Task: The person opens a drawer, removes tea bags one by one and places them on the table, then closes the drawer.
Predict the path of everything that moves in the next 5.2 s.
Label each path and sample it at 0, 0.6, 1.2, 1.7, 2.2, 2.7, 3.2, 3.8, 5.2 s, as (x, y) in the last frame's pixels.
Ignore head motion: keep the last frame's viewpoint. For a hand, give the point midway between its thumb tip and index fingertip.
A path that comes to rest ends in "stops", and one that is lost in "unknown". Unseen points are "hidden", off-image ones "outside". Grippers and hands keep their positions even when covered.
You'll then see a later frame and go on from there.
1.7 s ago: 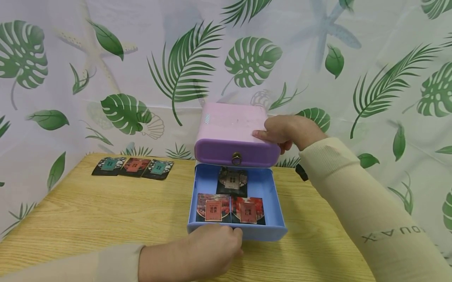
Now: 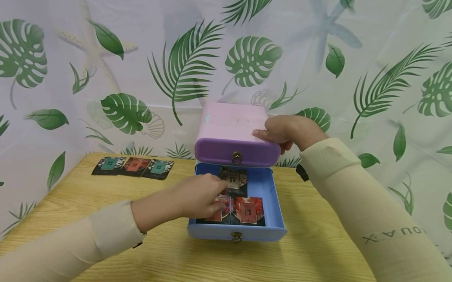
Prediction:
red and black tea bag: (215, 211) (215, 211) (218, 212) (215, 198) (186, 182) (146, 177) (114, 183) (95, 188) (91, 188)
left hand: (232, 195) (227, 201) (231, 191) (228, 176) (200, 161) (166, 159) (138, 167) (122, 169) (130, 165)

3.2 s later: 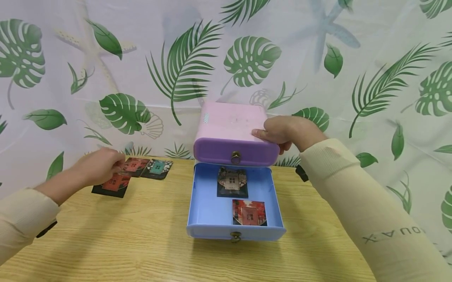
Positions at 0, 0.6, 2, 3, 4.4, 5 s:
red and black tea bag: (112, 183) (93, 189) stops
left hand: (137, 167) (121, 169) (129, 166) (201, 175) (234, 185) (231, 182)

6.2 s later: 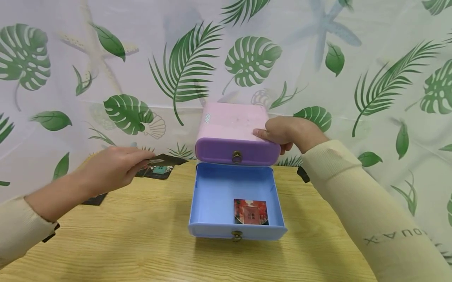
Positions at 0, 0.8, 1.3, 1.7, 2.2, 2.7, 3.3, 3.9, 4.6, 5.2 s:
beige and black tea bag: (167, 161) (130, 180) (125, 190) stops
bright red tea bag: (251, 213) (251, 213) (251, 213) (251, 213) (251, 213) (251, 213) (254, 212) (244, 215) (241, 205) (229, 181)
left hand: (165, 161) (137, 181) (135, 200) (140, 197) (179, 184) (224, 192) (259, 210) (248, 212) (242, 198) (231, 176)

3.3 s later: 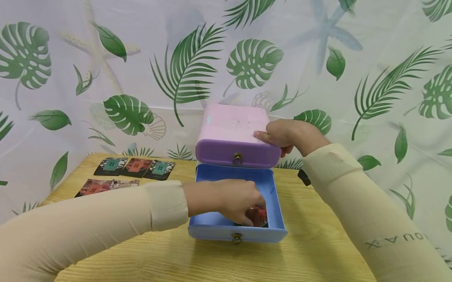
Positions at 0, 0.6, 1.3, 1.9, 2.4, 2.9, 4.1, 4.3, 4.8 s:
bright red tea bag: (254, 215) (244, 217) (242, 208) (230, 183) (197, 164) (160, 157) (155, 192) stops
left hand: (259, 213) (248, 214) (242, 200) (231, 179) (201, 161) (171, 155) (168, 192) (168, 192) (191, 198)

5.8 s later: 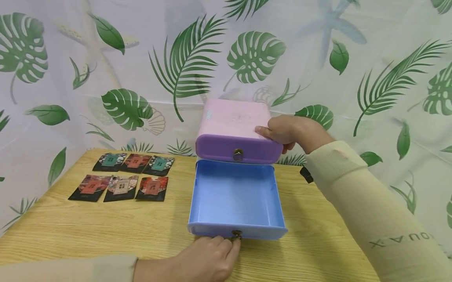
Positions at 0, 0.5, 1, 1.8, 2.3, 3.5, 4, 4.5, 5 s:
blue drawer: (237, 201) (237, 201) (236, 197) (235, 187) (235, 181) (236, 169) stops
left hand: (245, 245) (239, 244) (240, 230) (238, 210) (239, 198) (242, 178) (236, 203) stops
right hand: (269, 140) (269, 140) (269, 140) (270, 140) (269, 140) (264, 127) (260, 127) (260, 126) (262, 129)

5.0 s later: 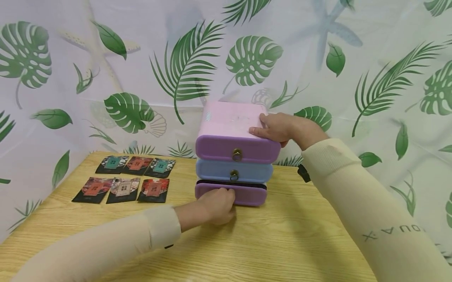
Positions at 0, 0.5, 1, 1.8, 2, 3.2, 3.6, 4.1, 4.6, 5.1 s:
purple drawer: (231, 193) (231, 197) (232, 201) (234, 210) (235, 213) (237, 219) stops
red and black tea bag: hidden hidden (210, 205) (210, 205) (210, 205) (210, 205) (210, 205) (213, 224) (217, 225) (223, 214)
left hand: (236, 200) (237, 211) (237, 217) (239, 239) (241, 246) (243, 262) (244, 259) (230, 214) (225, 221) (225, 213)
right hand: (260, 131) (261, 131) (261, 131) (260, 130) (261, 129) (267, 138) stops

